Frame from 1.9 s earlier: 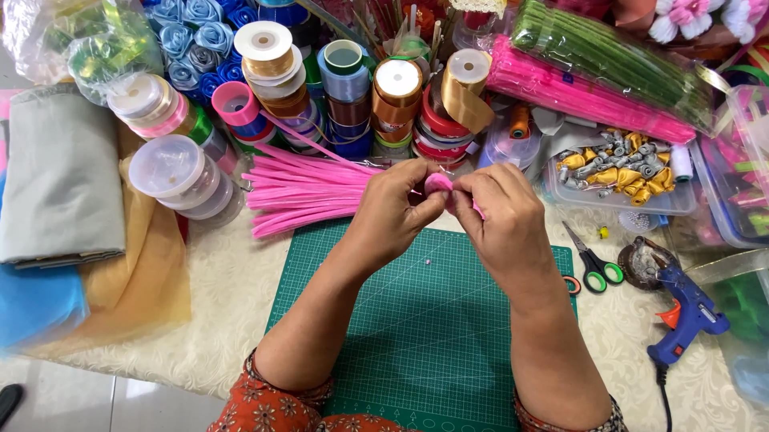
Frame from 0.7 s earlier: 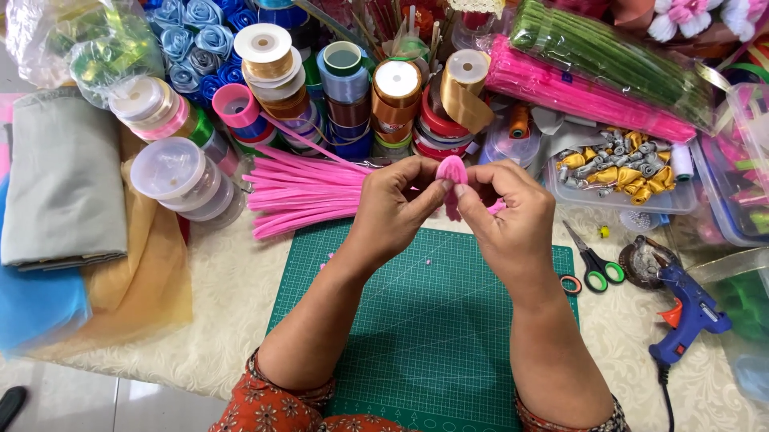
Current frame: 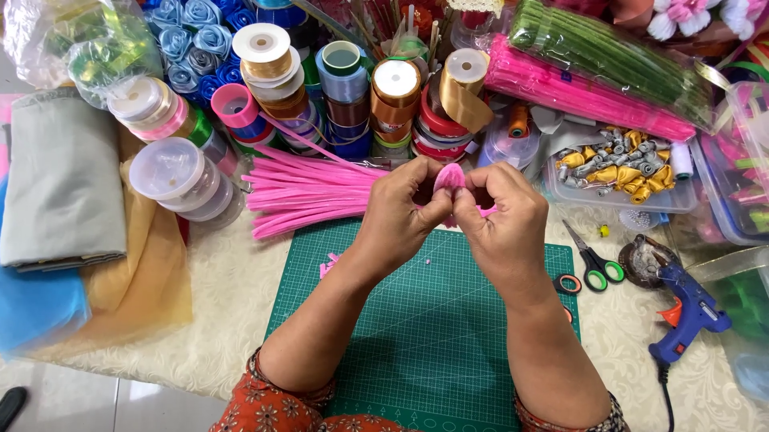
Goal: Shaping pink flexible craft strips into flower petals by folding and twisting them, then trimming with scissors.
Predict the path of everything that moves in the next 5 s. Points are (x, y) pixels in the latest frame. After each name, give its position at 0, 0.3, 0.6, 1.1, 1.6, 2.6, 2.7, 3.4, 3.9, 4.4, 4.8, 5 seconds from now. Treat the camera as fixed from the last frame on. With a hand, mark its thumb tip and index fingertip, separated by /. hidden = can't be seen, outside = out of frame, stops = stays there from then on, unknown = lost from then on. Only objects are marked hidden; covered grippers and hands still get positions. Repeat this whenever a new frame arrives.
pink pipe-cleaner petal: (449, 181) (462, 175) (467, 181) (466, 185) (469, 187) (474, 189) (476, 189) (481, 182) stops
left hand: (447, 190)/(453, 185) (456, 188)/(456, 186) (462, 195)/(463, 194) (459, 199)/(459, 200) (459, 201)/(458, 202) (461, 199)/(461, 202) (461, 199)/(463, 202) (464, 200)/(469, 202) (473, 210)/(469, 220) (472, 206)/(465, 222) stops
right hand: (463, 183)/(460, 193) (471, 176)/(467, 182) (462, 180)/(459, 189) (464, 188)/(462, 197) (470, 193)/(465, 197) (472, 184)/(471, 193) (474, 184)/(471, 193) (465, 189)/(472, 183) (465, 181)/(485, 192) (477, 174)/(485, 180) stops

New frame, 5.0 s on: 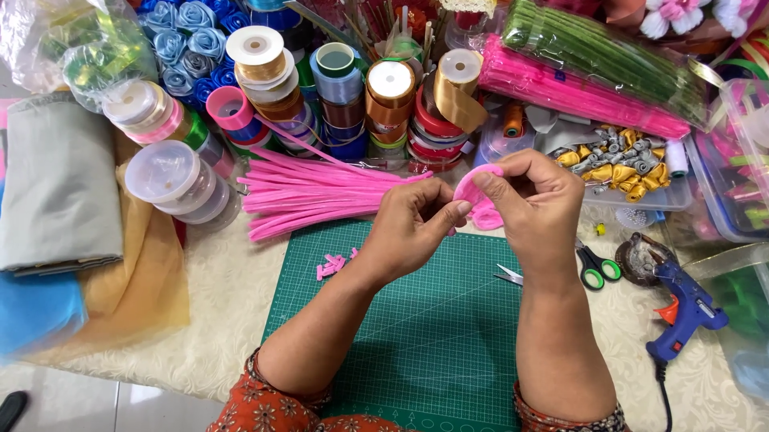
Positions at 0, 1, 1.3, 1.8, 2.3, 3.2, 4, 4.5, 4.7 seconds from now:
pink pipe-cleaner petal: (476, 182) (498, 175) (491, 179) (450, 151) (434, 146) (441, 152) (420, 149) (423, 174) (424, 216)
left hand: (469, 202)/(464, 220) (469, 199)/(470, 195) (470, 205)/(469, 231) (440, 174)/(447, 177) (429, 163)/(439, 170) (452, 185)/(449, 172) (440, 174)/(434, 177) (463, 196)/(454, 180) (442, 231)/(441, 217)
right hand: (471, 169)/(482, 176) (482, 160)/(492, 178) (469, 173)/(481, 182) (468, 172)/(459, 165) (454, 176)/(450, 185) (453, 181)/(453, 195) (439, 186)/(441, 197) (452, 201)/(451, 203) (464, 225)/(461, 225)

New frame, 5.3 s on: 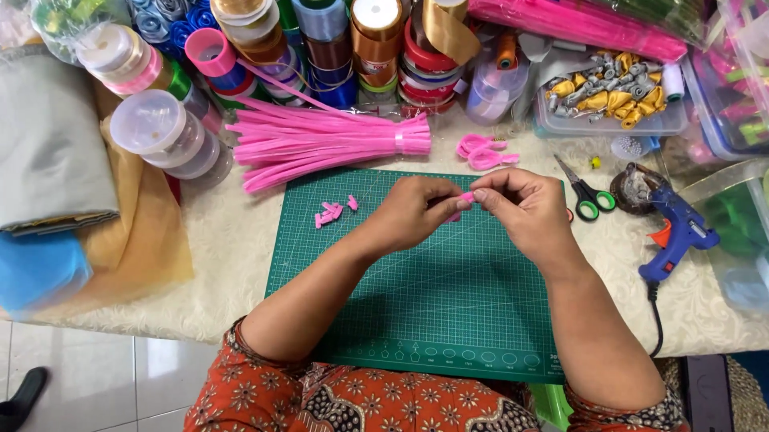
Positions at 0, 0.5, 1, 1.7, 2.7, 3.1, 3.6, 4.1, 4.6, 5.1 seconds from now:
pink pipe-cleaner petal: (461, 202) (442, 197) (437, 182) (453, 194) (456, 188) (450, 195) (428, 213) (420, 221) (419, 227) (413, 234)
black scissors with orange-lined handles: (568, 216) (540, 223) (540, 231) (495, 224) (486, 205) (474, 214) (461, 224) (452, 227) (447, 228) (444, 231)
left hand: (466, 202)/(470, 202) (446, 196)/(454, 197) (436, 184)/(445, 183) (448, 193)/(459, 189) (453, 187)/(462, 184) (446, 196)/(455, 196) (432, 212)/(441, 215) (424, 215)/(431, 220) (422, 223)/(429, 227) (417, 225)/(422, 226)
right hand: (474, 191)/(471, 187) (561, 243)/(564, 219) (558, 248)/(564, 233) (498, 248)/(529, 232) (492, 232)/(524, 214) (482, 250)/(504, 223) (461, 261)/(486, 244) (456, 261)/(479, 253) (453, 261)/(476, 253) (450, 261)/(472, 257)

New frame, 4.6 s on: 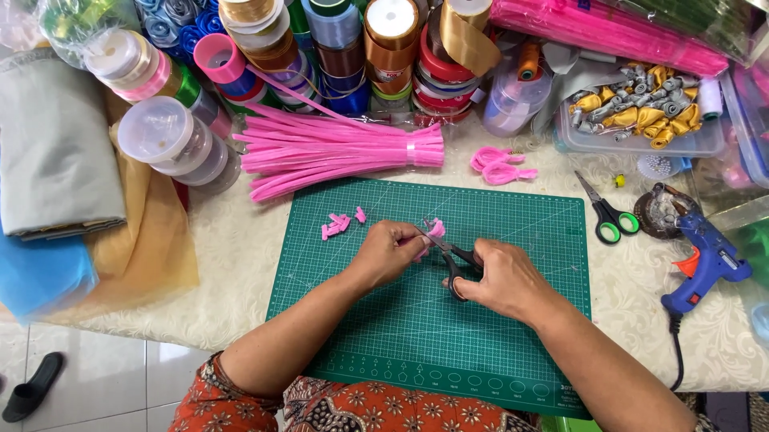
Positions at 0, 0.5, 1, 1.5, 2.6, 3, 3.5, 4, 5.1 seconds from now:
pink pipe-cleaner petal: (422, 245) (415, 252) (417, 250) (415, 246) (450, 237) (442, 245) (437, 173) (443, 98) (443, 102)
black scissors with orange-lined handles: (448, 253) (445, 256) (445, 258) (446, 256) (488, 262) stops
left hand: (425, 242)/(432, 245) (419, 243)/(425, 243) (422, 245)/(428, 244) (420, 237)/(426, 236) (447, 240)/(457, 234) (450, 242)/(458, 240) (458, 181)/(450, 170) (469, 116)/(466, 127) (471, 122)/(462, 137)
right hand: (455, 283)/(479, 274) (452, 282)/(475, 278) (453, 287)/(475, 279) (456, 280)/(480, 279) (469, 232)/(455, 230) (460, 238)/(454, 240) (466, 192)/(462, 192) (461, 120)/(451, 130) (467, 119)/(471, 124)

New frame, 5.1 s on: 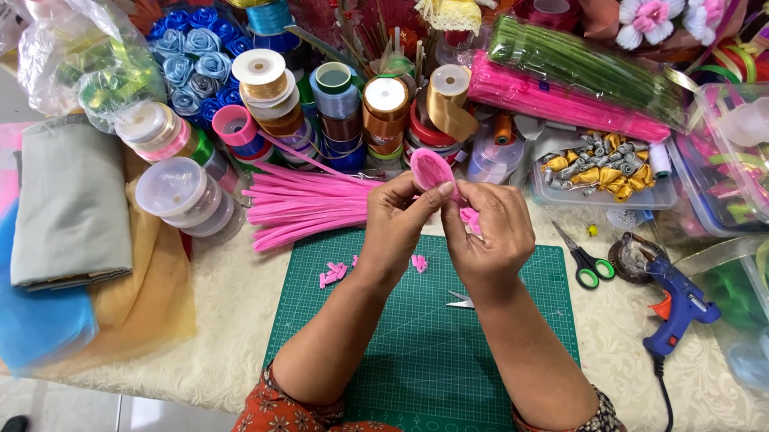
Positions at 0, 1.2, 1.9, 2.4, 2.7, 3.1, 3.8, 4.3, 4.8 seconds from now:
pink pipe-cleaner petal: (431, 170) (423, 168) (412, 164) (414, 163) (420, 165) (429, 150) (509, 192) (496, 198) (489, 201)
left hand: (455, 187)/(448, 198) (441, 183)/(446, 190) (432, 177)/(438, 174) (438, 175)/(438, 174) (444, 181)/(443, 180) (441, 181)/(444, 191) (473, 207)/(476, 212) (478, 215)/(467, 204) (475, 213)/(468, 198)
right hand: (452, 184)/(455, 188) (444, 195)/(440, 197) (453, 197)/(447, 199) (447, 195)/(448, 197) (451, 190)/(451, 199) (455, 190)/(452, 192) (512, 169)/(511, 175) (502, 178)/(502, 180) (494, 183)/(494, 185)

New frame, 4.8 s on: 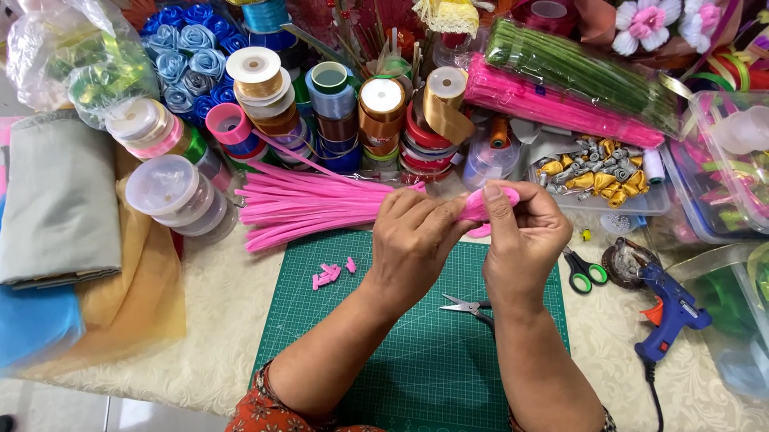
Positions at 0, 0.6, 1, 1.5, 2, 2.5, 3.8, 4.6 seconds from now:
pink pipe-cleaner petal: (487, 203) (477, 195) (473, 196) (478, 196) (475, 194) (453, 178) (484, 192) (483, 230)
left hand: (473, 215)/(466, 199) (468, 214)/(459, 203) (462, 208)/(457, 219) (464, 206)/(459, 220) (460, 205)/(455, 219) (463, 199)/(467, 197) (366, 167)/(297, 113) (219, 189)/(124, 151)
right hand: (492, 185)/(492, 187) (477, 185)/(480, 175) (477, 179)/(485, 189) (468, 183)/(476, 204) (478, 180)/(489, 193) (446, 206)/(460, 200) (504, 204)/(504, 208) (523, 231)/(520, 232)

